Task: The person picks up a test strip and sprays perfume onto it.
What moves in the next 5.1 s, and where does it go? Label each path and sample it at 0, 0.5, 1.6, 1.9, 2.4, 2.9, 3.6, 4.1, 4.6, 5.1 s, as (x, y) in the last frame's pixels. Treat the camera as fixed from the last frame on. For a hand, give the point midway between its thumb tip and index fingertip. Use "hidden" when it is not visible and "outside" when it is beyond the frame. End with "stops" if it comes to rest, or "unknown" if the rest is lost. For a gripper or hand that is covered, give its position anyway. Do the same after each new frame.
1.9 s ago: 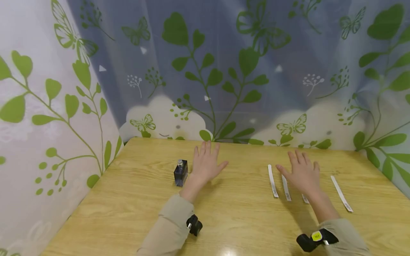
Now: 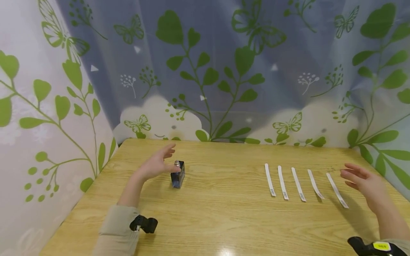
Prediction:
dark blue perfume bottle: (178, 175) (178, 175) (183, 174) (182, 175) (182, 175) (183, 174) (180, 171) (180, 168) (183, 166) (185, 166)
white paper test strip: (337, 191) (337, 191) (337, 191) (338, 190) (339, 190) (336, 188) (340, 187) (340, 186) (334, 180) (327, 176)
left hand: (180, 154) (182, 164) (184, 167) (184, 167) (184, 168) (185, 167) (184, 163) (184, 161) (186, 158) (190, 157)
right hand: (335, 166) (338, 170) (331, 183) (329, 185) (332, 188) (334, 188) (336, 186) (335, 182) (328, 176) (320, 172)

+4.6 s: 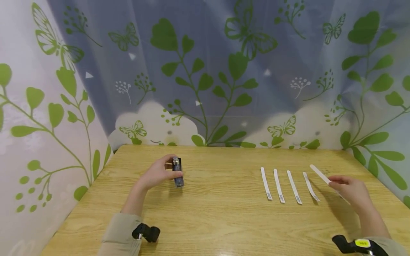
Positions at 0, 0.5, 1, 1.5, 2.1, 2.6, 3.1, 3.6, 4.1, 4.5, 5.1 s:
dark blue perfume bottle: (178, 171) (181, 170) (186, 168) (191, 169) (194, 169) (197, 170) (201, 170) (204, 173) (206, 173) (207, 173) (209, 176)
white paper test strip: (328, 181) (321, 178) (315, 177) (304, 177) (298, 178) (291, 177) (283, 177) (274, 179) (263, 181) (257, 184) (251, 186)
left hand: (182, 162) (186, 161) (193, 159) (197, 158) (200, 159) (204, 158) (208, 159) (212, 162) (213, 162) (214, 163) (219, 166)
right hand: (322, 178) (315, 174) (308, 173) (299, 174) (293, 174) (285, 173) (278, 173) (270, 175) (260, 178) (254, 179) (248, 181)

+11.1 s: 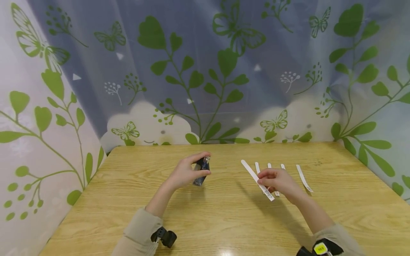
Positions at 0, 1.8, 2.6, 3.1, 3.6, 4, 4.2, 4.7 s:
white paper test strip: (258, 180) (329, 176) hidden hidden (329, 176) stops
right hand: (254, 177) (318, 176) unknown

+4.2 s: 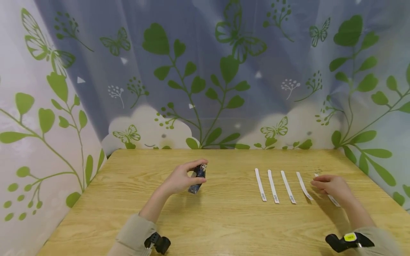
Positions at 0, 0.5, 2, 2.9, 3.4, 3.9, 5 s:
white paper test strip: (304, 186) (304, 186) (301, 186) (302, 187) (308, 184) (303, 181) (271, 181)
right hand: (308, 178) (299, 181) (299, 186) (300, 186) (303, 182) (297, 179) (266, 179)

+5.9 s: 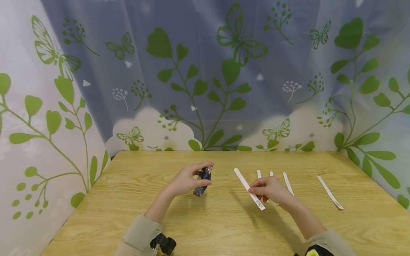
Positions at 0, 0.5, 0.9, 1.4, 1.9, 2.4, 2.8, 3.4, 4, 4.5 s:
white paper test strip: (249, 189) (244, 191) (243, 191) (240, 190) stops
right hand: (246, 187) (242, 188) (240, 188) (237, 188) stops

